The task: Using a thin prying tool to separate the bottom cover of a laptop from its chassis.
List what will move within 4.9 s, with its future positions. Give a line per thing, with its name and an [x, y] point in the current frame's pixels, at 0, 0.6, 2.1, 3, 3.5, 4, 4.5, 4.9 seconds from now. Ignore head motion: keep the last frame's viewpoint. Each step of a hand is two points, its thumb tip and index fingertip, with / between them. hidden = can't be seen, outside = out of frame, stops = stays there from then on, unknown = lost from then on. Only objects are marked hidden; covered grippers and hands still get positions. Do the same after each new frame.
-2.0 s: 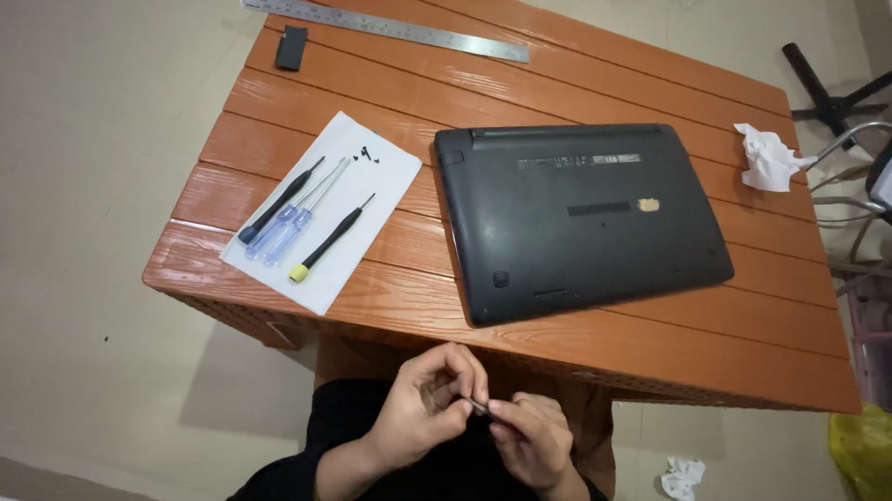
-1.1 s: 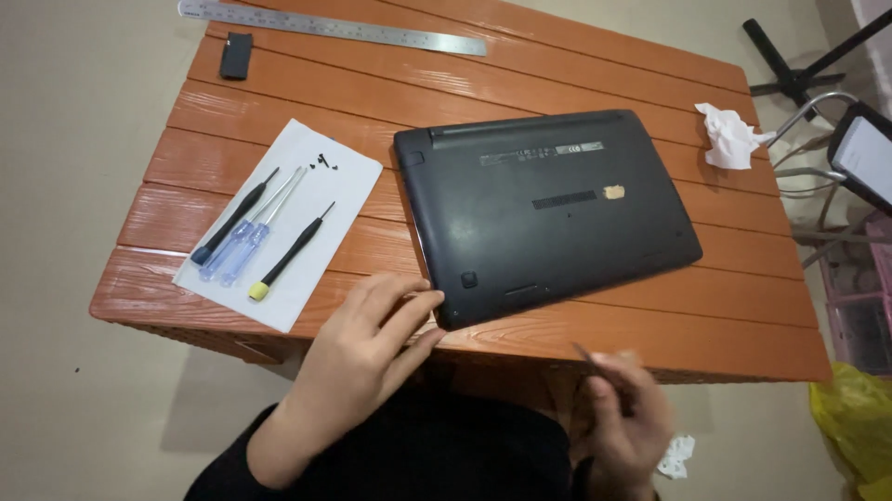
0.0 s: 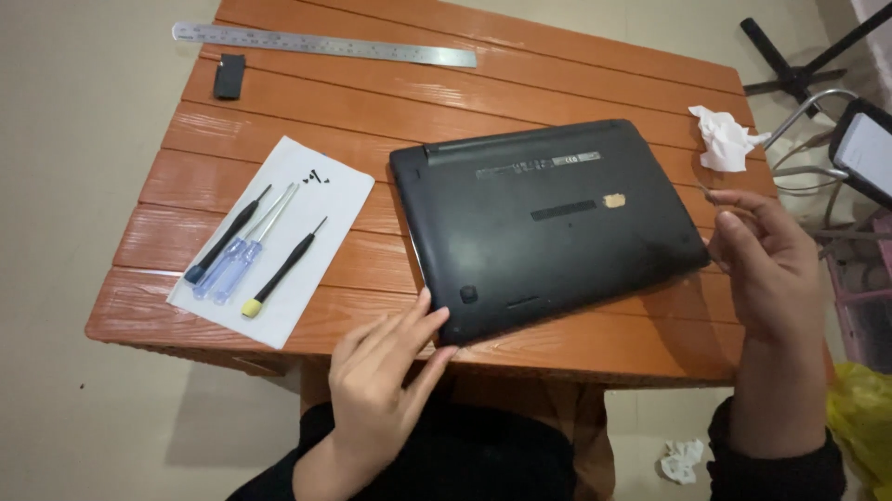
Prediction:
thin metal tweezers (prying tool): [728, 209] [768, 239] [555, 362] [553, 355] [555, 358] [550, 344] [555, 358] [601, 382]
left hand: [452, 344]/[443, 313] [443, 341]/[426, 315] [455, 330]/[412, 335] [457, 328]/[418, 332] [458, 329]/[415, 336] [466, 333]/[426, 341] [467, 335]/[416, 349] [482, 348]/[435, 358]
right hand: [725, 215]/[713, 197] [765, 242]/[753, 221] [552, 367]/[552, 342] [557, 361]/[556, 343] [565, 370]/[557, 344] [571, 369]/[562, 342] [564, 377]/[563, 353] [609, 395]/[620, 380]

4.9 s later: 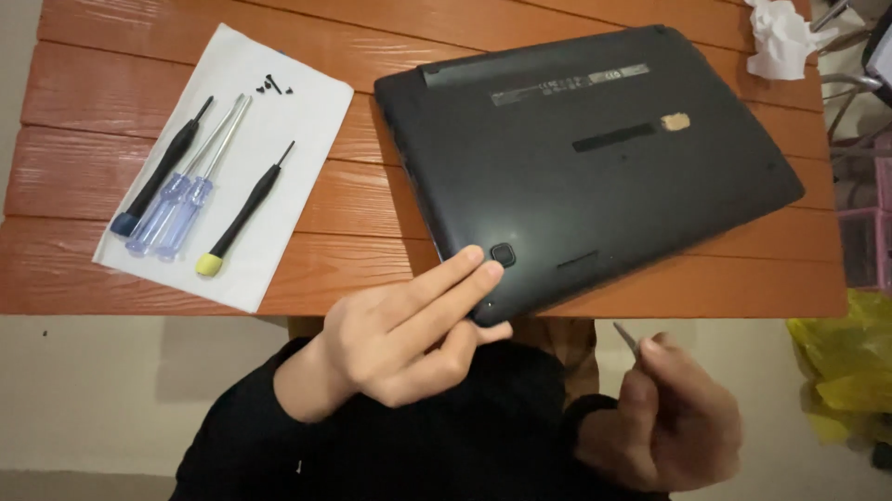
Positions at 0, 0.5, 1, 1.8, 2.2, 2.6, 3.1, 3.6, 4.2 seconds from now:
black laptop: [585, 167] [591, 174] [612, 169] [625, 163] [675, 162] [702, 167] [671, 176] [642, 180] [659, 185]
thin metal tweezers (prying tool): [638, 352] [588, 286] [615, 271] [644, 248] [734, 259] [758, 267] [669, 277] [628, 286] [624, 345]
left hand: [509, 327]/[452, 341] [510, 331]/[438, 343] [500, 330]/[457, 262] [441, 216]/[406, 103] [481, 215]/[484, 161] [547, 256]/[531, 186] [605, 337]/[597, 224] [570, 320]/[496, 249] [574, 330]/[482, 260]
right hand: [648, 367]/[662, 351] [599, 280]/[597, 254] [626, 261]/[621, 239] [632, 253]/[653, 225] [726, 251]/[734, 236] [751, 255]/[766, 244] [649, 282]/[664, 251] [598, 283]/[626, 259] [624, 352]/[609, 322]

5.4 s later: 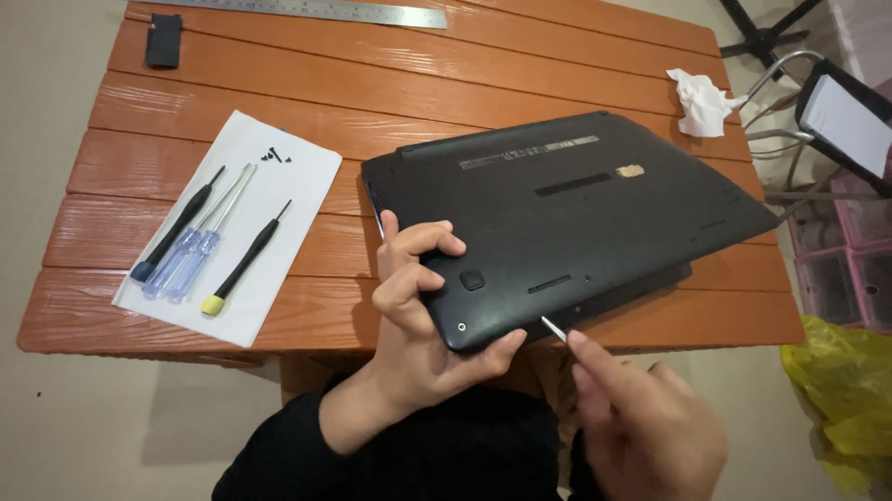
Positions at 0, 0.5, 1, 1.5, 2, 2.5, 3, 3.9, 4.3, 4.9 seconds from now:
thin metal tweezers (prying tool): [563, 335] [562, 331] [551, 337] [539, 333] [533, 324] [523, 318] [523, 320] [529, 330] [521, 371] [513, 395]
left hand: [516, 332]/[432, 287] [516, 331]/[434, 290] [515, 333]/[434, 290] [515, 334]/[434, 294] [506, 334]/[435, 293] [507, 333]/[436, 293] [505, 329]/[438, 293] [513, 341]/[430, 301] [501, 344]/[427, 299] [477, 341]/[441, 295]
right hand: [584, 370]/[577, 330] [608, 372]/[586, 328] [593, 387]/[568, 341] [573, 382]/[556, 336] [577, 361]/[550, 321] [551, 366]/[533, 323] [565, 351]/[539, 322] [542, 366]/[542, 330] [525, 389]/[531, 365] [520, 419]/[481, 416]

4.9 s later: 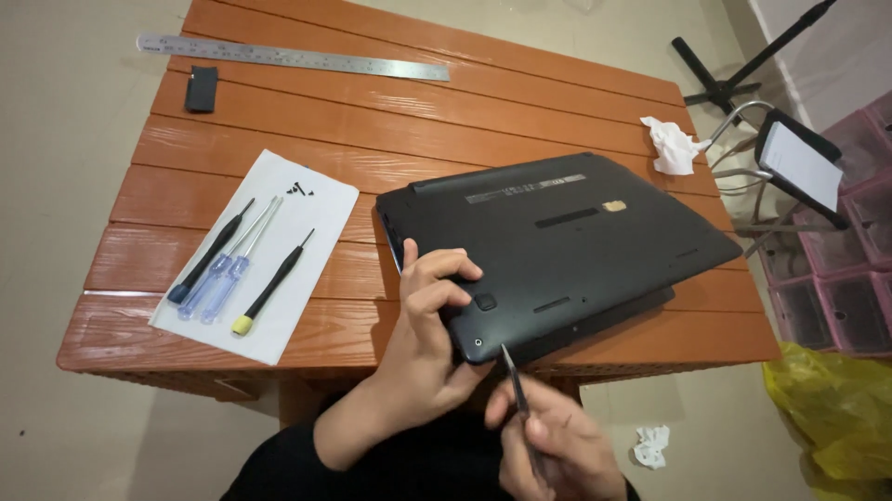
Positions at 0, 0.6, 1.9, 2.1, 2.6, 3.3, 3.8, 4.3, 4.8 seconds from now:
thin metal tweezers (prying tool): [521, 401] [511, 410] [481, 416] [493, 415] [514, 422] [525, 407] [527, 382] [617, 358] [609, 363]
left hand: [492, 345]/[460, 305] [459, 347]/[475, 320] [456, 350]/[471, 323] [456, 350]/[469, 321] [458, 354]/[474, 327] [481, 389]/[476, 332] [464, 356]/[478, 332] stops
right hand: [529, 421]/[492, 423] [506, 425]/[491, 447] [460, 454]/[449, 452] [481, 452]/[474, 457] [509, 454]/[495, 468] [532, 440]/[531, 371] [559, 403]/[540, 381] [629, 389]/[625, 356] [618, 392]/[613, 354]

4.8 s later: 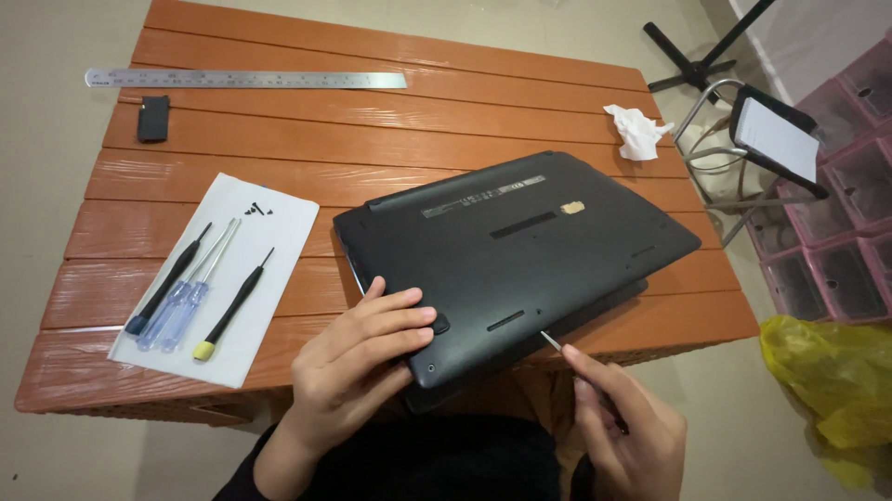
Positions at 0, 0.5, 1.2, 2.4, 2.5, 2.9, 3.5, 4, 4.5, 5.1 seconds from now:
thin metal tweezers (prying tool): [569, 356] [570, 353] [572, 352] [443, 450] [446, 454] [458, 476] [440, 448] [428, 420] [387, 389] [507, 482]
left hand: [413, 357]/[426, 337] [416, 359]/[426, 337] [418, 358]/[427, 338] [481, 470]/[493, 461] [471, 460]/[488, 461] [425, 431]/[430, 429] [397, 400]/[411, 391] [392, 378]/[400, 367] [371, 352]/[372, 346] [477, 468]/[496, 442]
right hand: [580, 385]/[571, 347] [581, 382]/[573, 347] [580, 385]/[575, 347] outside/[519, 495] outside/[506, 482] [616, 282]/[585, 251] [622, 296]/[581, 272] [677, 278]/[636, 250] [692, 294]/[662, 253] [607, 476]/[627, 391]

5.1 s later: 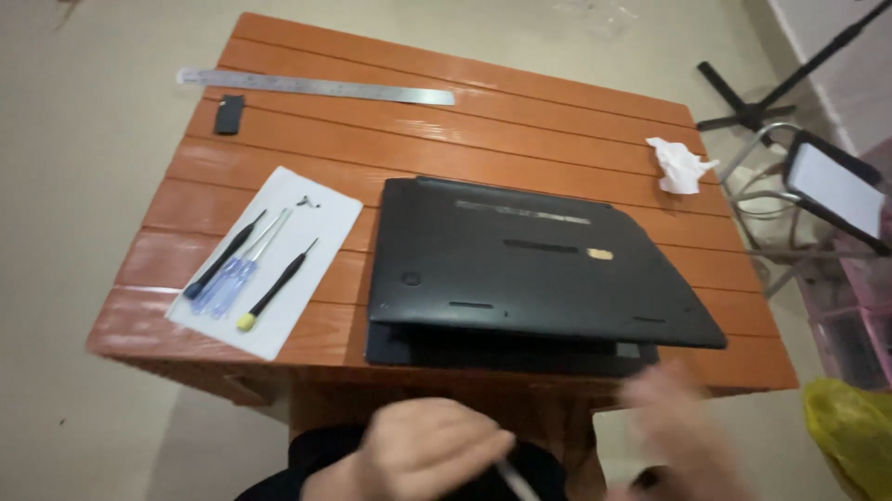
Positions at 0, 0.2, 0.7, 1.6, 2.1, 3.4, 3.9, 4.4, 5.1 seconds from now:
thin metal tweezers (prying tool): [513, 477] hidden hidden hidden [431, 491] [459, 408] [585, 463] [545, 430] [532, 408]
left hand: [485, 459]/[506, 439] [518, 454]/[504, 457] [508, 348]/[532, 321] [481, 456]/[500, 428] [416, 490]/[432, 448] [433, 442]/[453, 429] [462, 406]/[462, 395] [463, 364]/[462, 267] [461, 365]/[458, 269]
right hand: [615, 498]/[643, 411] [554, 491]/[519, 461] [634, 335]/[620, 320] [487, 469]/[483, 483] outside/[432, 467] [633, 444]/[654, 439] outside/[581, 490] [555, 477]/[548, 445] [539, 476]/[535, 427]

